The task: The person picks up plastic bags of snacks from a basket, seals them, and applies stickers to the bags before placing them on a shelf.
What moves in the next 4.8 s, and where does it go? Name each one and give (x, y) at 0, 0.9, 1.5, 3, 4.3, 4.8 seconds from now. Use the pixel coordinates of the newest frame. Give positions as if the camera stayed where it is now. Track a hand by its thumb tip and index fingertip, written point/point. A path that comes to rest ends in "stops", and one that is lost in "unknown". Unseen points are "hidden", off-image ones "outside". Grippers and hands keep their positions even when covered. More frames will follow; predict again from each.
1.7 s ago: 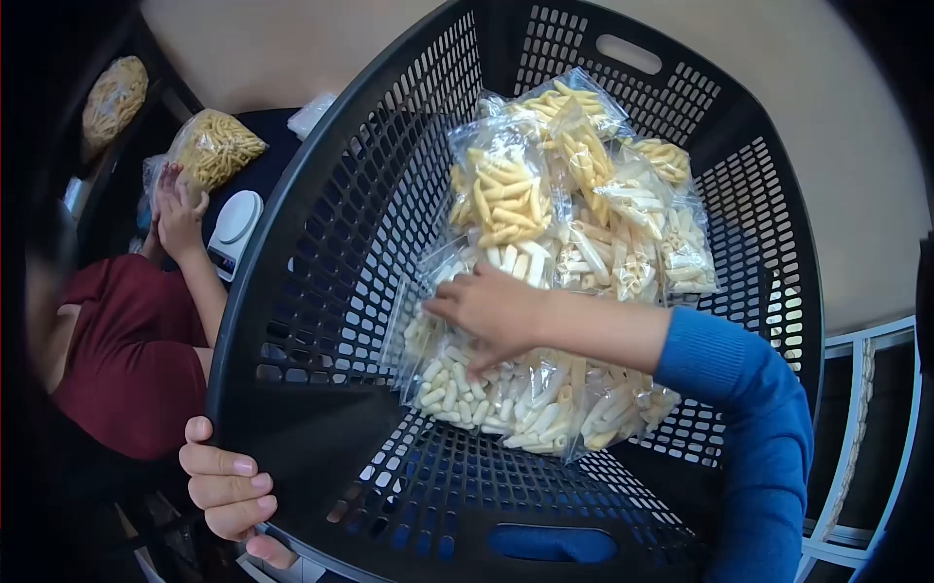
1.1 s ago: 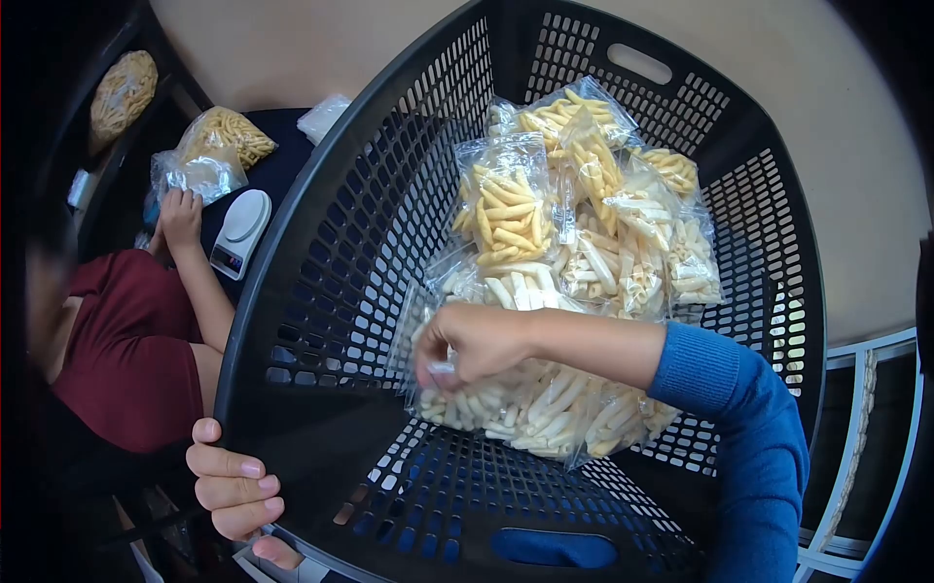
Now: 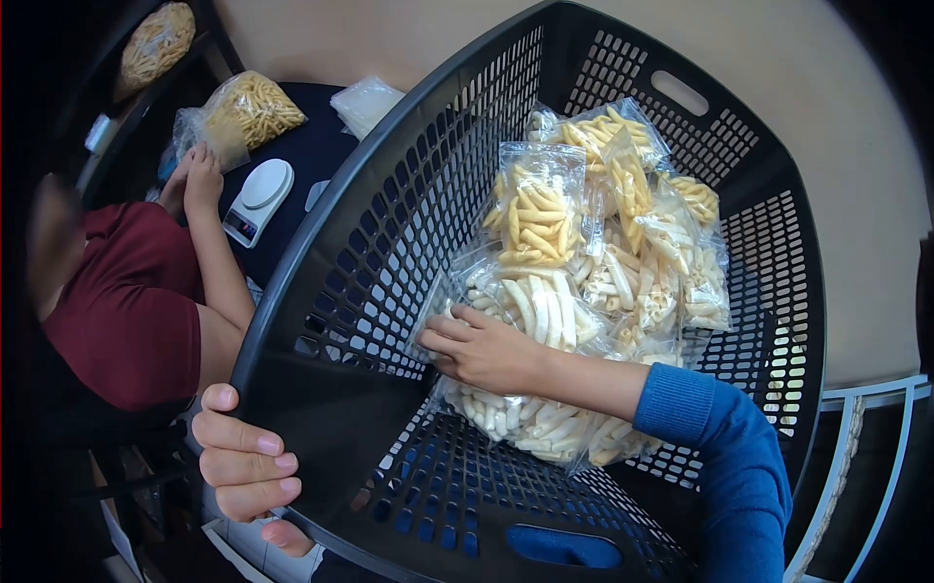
black plastic basket: (533, 321) (566, 330) (624, 310) (571, 339) (570, 317) (570, 317)
bunch of white snack bags: (474, 382) (604, 179) (817, 317) hidden hidden hidden
bunch of white snack bags: hidden hidden (533, 317) (533, 317) (533, 317) (519, 302)
bag of yellow snack sticks: (539, 211) (539, 211) (539, 211) (539, 211) (581, 139) (548, 195)
bag of long white snack sticks: (537, 306) (537, 306) (537, 306) hidden (605, 248) (615, 239)
left hand: (280, 534)/(292, 491) (281, 535)/(290, 489) (264, 501)/(266, 467) (278, 524)/(288, 484) stops
right hand: (453, 372)/(455, 362) (701, 95)/(688, 65) (830, 307)/(830, 301) (554, 344)/(523, 338) (613, 242)/(597, 215) (513, 264)/(502, 227)

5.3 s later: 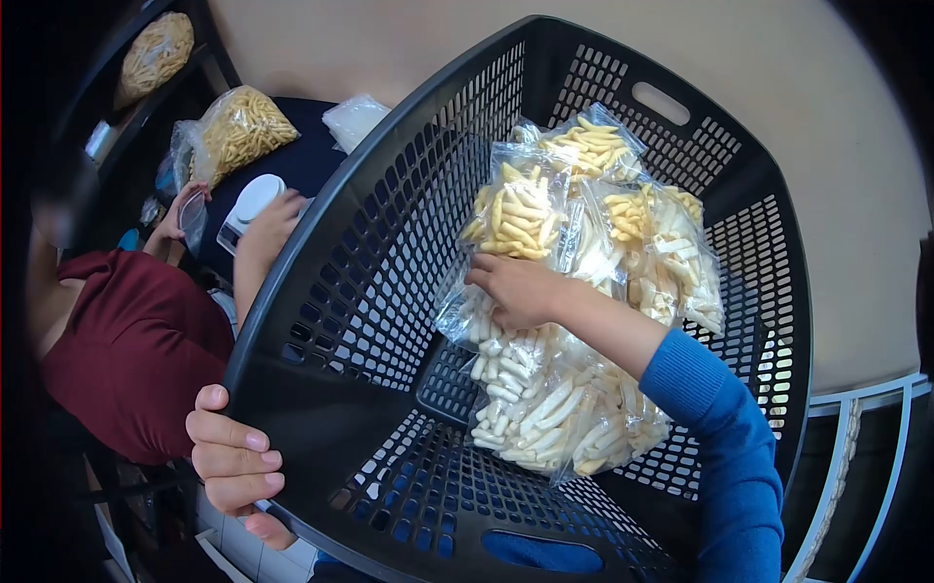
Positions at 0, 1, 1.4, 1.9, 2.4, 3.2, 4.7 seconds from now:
black plastic basket: (525, 318) (519, 321) (520, 319) (527, 325) (585, 330) (613, 325) (567, 321)
bunch of white snack bags: (489, 313) (486, 316) (486, 321) (476, 351) (803, 113) hidden hidden
right hand: (498, 308)/(478, 290) (481, 308)/(467, 295) (454, 295)/(456, 292) (451, 326)/(447, 314) (865, 113)/(866, 96) (788, 320)/(787, 316) (878, 153)/(874, 143)

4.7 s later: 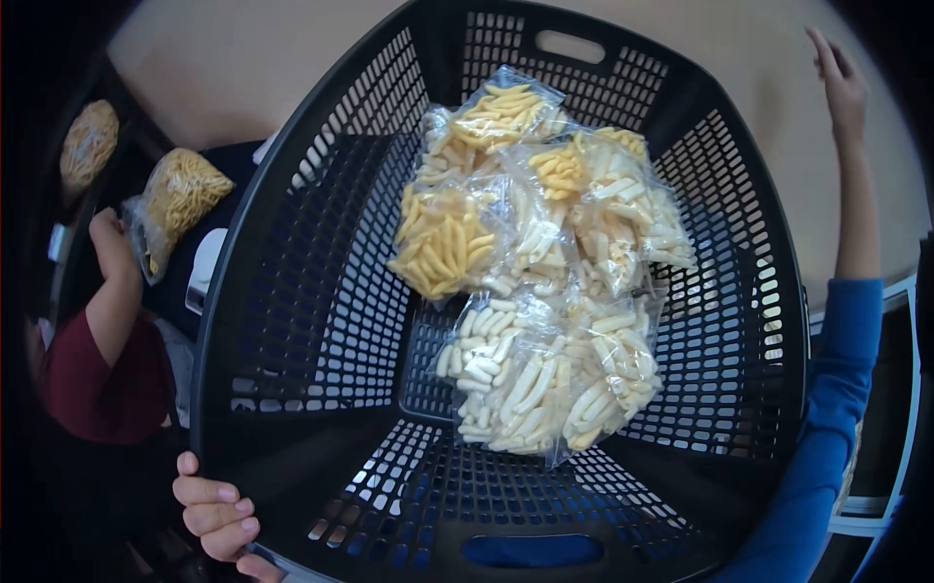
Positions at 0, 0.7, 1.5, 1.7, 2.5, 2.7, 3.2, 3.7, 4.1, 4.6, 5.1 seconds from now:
black plastic basket: (504, 299) (501, 315) (519, 307) (522, 309) (523, 306) (523, 307) (512, 308) (508, 308) (506, 309) (514, 308) (513, 302)
bag of long white snack sticks: (530, 396) (548, 411) (617, 99) (620, 130) (602, 143) stops
bag of long white snack sticks: (610, 376) (610, 376) (610, 376) (610, 376) (639, 101) (659, 125) (655, 137) stops
bag of long white snack sticks: hidden hidden hidden hidden hidden hidden hidden (558, 342) (547, 356) (476, 367) (508, 323)
right hand: (816, 38)/(808, 30) (603, 385)/(555, 379) (644, 90)/(650, 99) (665, 130)/(683, 115) (643, 85)/(653, 101) (666, 105)/(688, 92) (557, 348)/(510, 328) (602, 372)/(596, 333) (589, 389)/(560, 337) (489, 352)/(456, 324) (533, 339)/(515, 296)

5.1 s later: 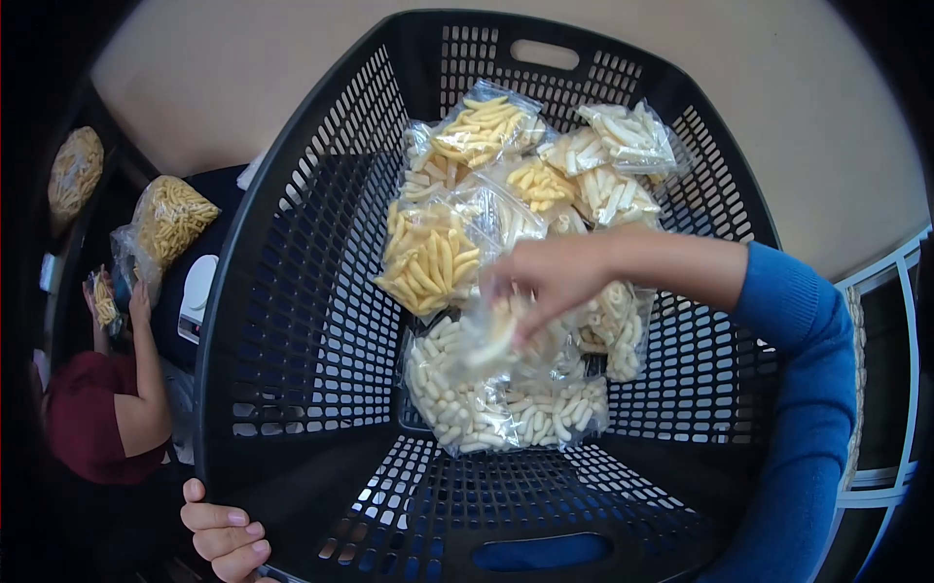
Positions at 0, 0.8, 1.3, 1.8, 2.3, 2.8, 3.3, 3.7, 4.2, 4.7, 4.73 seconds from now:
black plastic basket: (502, 310) (500, 309) (491, 306) (467, 303) (457, 306) stops
bag of long white snack sticks: (499, 332) (571, 127) stops
bunch of white snack bags: (450, 379) (450, 379) (450, 379) (458, 387) (434, 364) (428, 363) (446, 373) (386, 390) (432, 425) (438, 413) (438, 413)
right hand: (524, 346)/(504, 305) (523, 311)/(506, 283) (402, 334)/(443, 309) (478, 364)/(469, 341) (453, 317)/(459, 309) (458, 323)/(461, 318) (495, 334)/(498, 324) (388, 361)/(385, 343) (430, 385)/(417, 371) (447, 377)/(431, 365) (446, 376)/(430, 365)

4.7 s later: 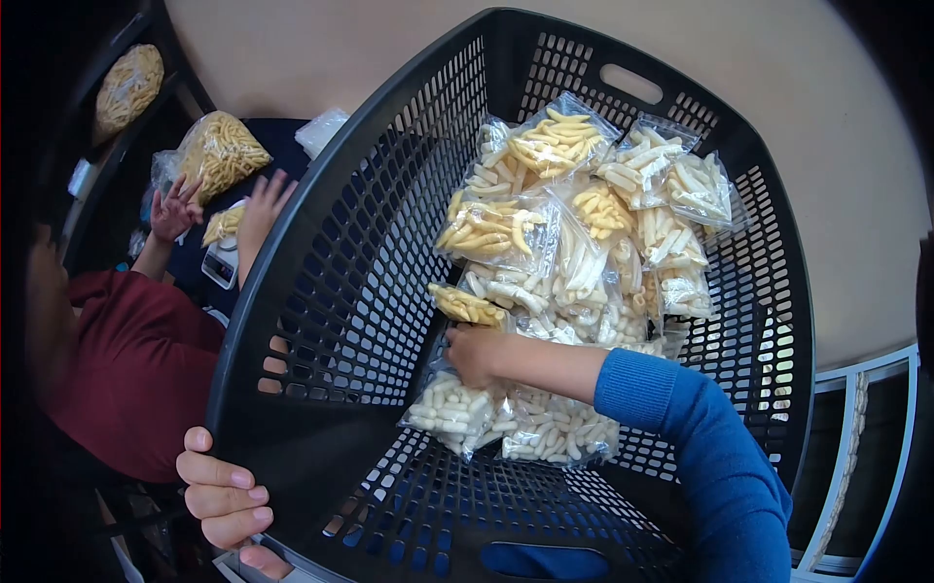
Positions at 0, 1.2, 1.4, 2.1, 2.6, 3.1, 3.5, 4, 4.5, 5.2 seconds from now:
black plastic basket: (518, 313) (583, 319) (628, 327) (598, 350) (552, 343) (540, 340) (540, 342) (545, 344) (542, 344) (536, 358)
bunch of white snack bags: (452, 408) (801, 279) (733, 286) stops
bag of short white snacks: (563, 431) (563, 431) (563, 431) (563, 431) (563, 431) (569, 438) (589, 436) (534, 409) (619, 421) (639, 420)
left hand: (251, 551)/(257, 515) (241, 528)/(241, 499) (244, 525)/(242, 498) (244, 536)/(245, 501) (244, 535)/(246, 503) (252, 562)/(265, 516) (248, 559)/(261, 515) (261, 538)/(240, 520) (251, 560)/(264, 514) (252, 548)/(256, 508)
right hand: (472, 375)/(457, 360) (820, 291)/(816, 289) (820, 278)/(818, 276) (804, 269)/(811, 268) (646, 425)/(655, 394) (585, 445)/(585, 420) (567, 430)/(586, 414) (565, 383)/(542, 367) (639, 396)/(648, 388) (666, 396)/(678, 380)

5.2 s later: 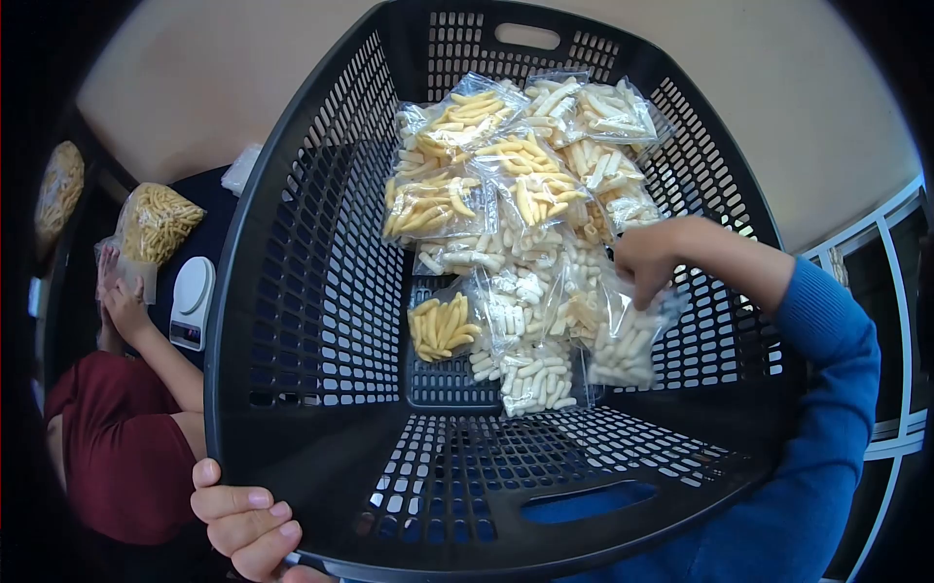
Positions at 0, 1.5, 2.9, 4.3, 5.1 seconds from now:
black plastic basket: (504, 294) (550, 272) (541, 221) stops
bag of short white snacks: (628, 338) (750, 413) (779, 309) (816, 277) (813, 271)
bag of short white snacks: hidden (533, 261) (640, 333) stops
left hand: (291, 577)/(281, 531) (689, 300)/(702, 291) (772, 290)/(767, 269) (809, 271)/(810, 256) (806, 262)/(803, 238)
right hand: (645, 306)/(651, 288) (765, 429)/(767, 430) (771, 303)/(765, 295) (810, 272)/(811, 270) (807, 263)/(809, 262)

